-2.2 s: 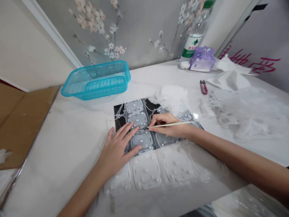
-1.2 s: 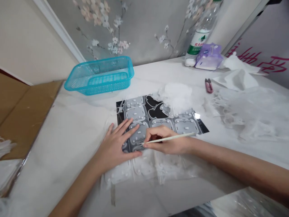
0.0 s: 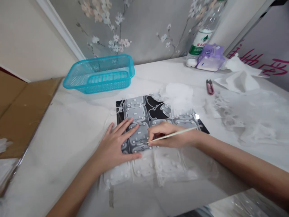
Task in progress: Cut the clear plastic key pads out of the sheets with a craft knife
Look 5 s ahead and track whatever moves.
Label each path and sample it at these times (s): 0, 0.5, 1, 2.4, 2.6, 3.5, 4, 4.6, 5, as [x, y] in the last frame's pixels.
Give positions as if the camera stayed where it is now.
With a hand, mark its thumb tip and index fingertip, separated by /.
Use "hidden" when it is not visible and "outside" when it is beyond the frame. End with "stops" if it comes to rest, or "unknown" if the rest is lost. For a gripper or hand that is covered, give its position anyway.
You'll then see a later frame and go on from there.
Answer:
white craft knife: [173, 134] [175, 137] [172, 132] [192, 135] [195, 144] [188, 131] [190, 126] [241, 100] [216, 109]
clear plastic key pad sheet: [147, 143] [147, 143] [145, 143] [141, 138] stops
right hand: [150, 146]/[154, 145] [152, 145]/[156, 147] [158, 121]/[156, 112] [166, 140]/[162, 142] [167, 143]/[163, 149] [166, 142]/[165, 144] [170, 137]/[170, 138] [209, 89]/[198, 104] [186, 105]/[189, 116]

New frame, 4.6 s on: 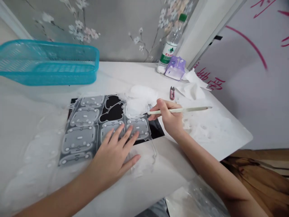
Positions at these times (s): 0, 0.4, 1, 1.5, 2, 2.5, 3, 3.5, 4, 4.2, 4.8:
white craft knife: [178, 110] [163, 118] [160, 120] [163, 128] [164, 135] [162, 121] [167, 115] [166, 111] stops
left hand: [139, 157]/[140, 135] [133, 156]/[136, 145] [134, 158]/[139, 143] [134, 157]/[141, 141] stops
right hand: [155, 99]/[151, 112] [138, 112]/[143, 123] [135, 117]/[142, 126] [135, 125]/[141, 129] [135, 131]/[140, 131] [135, 121]/[142, 130] [142, 117]/[151, 127] [142, 112]/[148, 125] [146, 112]/[151, 124] [146, 113]/[149, 124] [147, 112]/[147, 123]

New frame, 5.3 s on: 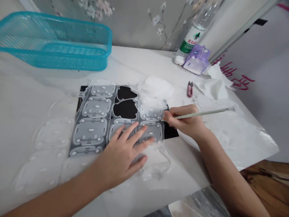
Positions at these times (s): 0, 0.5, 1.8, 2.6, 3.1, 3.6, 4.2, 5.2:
white craft knife: [195, 115] [193, 113] [189, 110] [178, 118] [182, 126] [182, 121] [190, 115] [179, 116]
left hand: [147, 155]/[154, 139] [147, 155]/[154, 140] [141, 143]/[143, 120] [136, 142]/[141, 134] [136, 141]/[140, 134] [137, 141]/[140, 133] stops
right hand: [165, 113]/[173, 126] [163, 111]/[167, 126] [164, 110]/[163, 118] [148, 128]/[155, 130] [153, 132]/[155, 134] [154, 128]/[159, 132] [159, 125]/[166, 128] [152, 127]/[158, 128]

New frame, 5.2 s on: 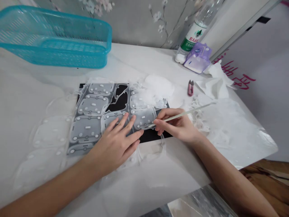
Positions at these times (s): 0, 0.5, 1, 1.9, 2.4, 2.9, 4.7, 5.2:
white craft knife: [180, 115] [183, 122] [187, 120] [182, 115] [187, 121] [185, 117] hidden hidden

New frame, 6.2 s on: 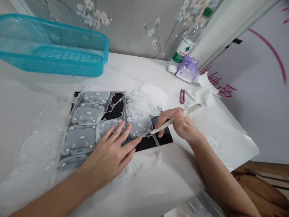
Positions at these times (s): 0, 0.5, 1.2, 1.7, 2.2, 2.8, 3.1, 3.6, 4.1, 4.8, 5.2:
white craft knife: [174, 119] [178, 129] [182, 123] [202, 121] [166, 144] [154, 153] [154, 164] [163, 152] [166, 145] [154, 145] [121, 170]
clear plastic key pad sheet: [96, 141] [96, 141] [96, 141] [100, 141] [102, 138] [100, 128] [99, 129] [99, 129] [99, 129] [103, 128] [97, 132]
left hand: [133, 150]/[141, 139] [134, 150]/[142, 139] [135, 151]/[142, 139] [109, 153]/[107, 146] [119, 166]/[115, 124] [115, 157]/[113, 115] [115, 157]/[113, 115] [114, 157]/[113, 114] [112, 160]/[112, 115] [109, 150]/[107, 117] [85, 173]/[95, 134]
right hand: [174, 111]/[156, 131] [155, 142]/[156, 141] [153, 126]/[163, 136] [167, 115]/[173, 127] [138, 158]/[138, 154] [129, 164]/[128, 162] [127, 167]/[124, 170] [139, 159]/[137, 164] [144, 154]/[143, 160] [129, 150]/[130, 149] [95, 180]/[92, 180]

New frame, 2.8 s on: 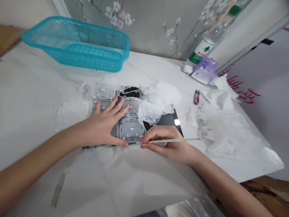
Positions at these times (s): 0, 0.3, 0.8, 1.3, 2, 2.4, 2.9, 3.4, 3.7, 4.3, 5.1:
white craft knife: [167, 140] [167, 150] [177, 140] [180, 134] [170, 131] [138, 148] [131, 149] [139, 135] [132, 132] [129, 110] [133, 106]
left hand: [128, 142]/[128, 105] [128, 143]/[129, 105] [127, 143]/[129, 105] [125, 144]/[128, 105] [124, 135]/[124, 107] [103, 151]/[112, 120] unknown
right hand: [144, 147]/[142, 146] [142, 149]/[139, 151] [153, 143]/[151, 148] [158, 140]/[156, 145] [146, 134]/[147, 133] [115, 154]/[113, 154] [107, 153]/[108, 158] [116, 144]/[122, 152] [111, 146]/[114, 149] [106, 120]/[110, 119] [112, 118]/[115, 121]

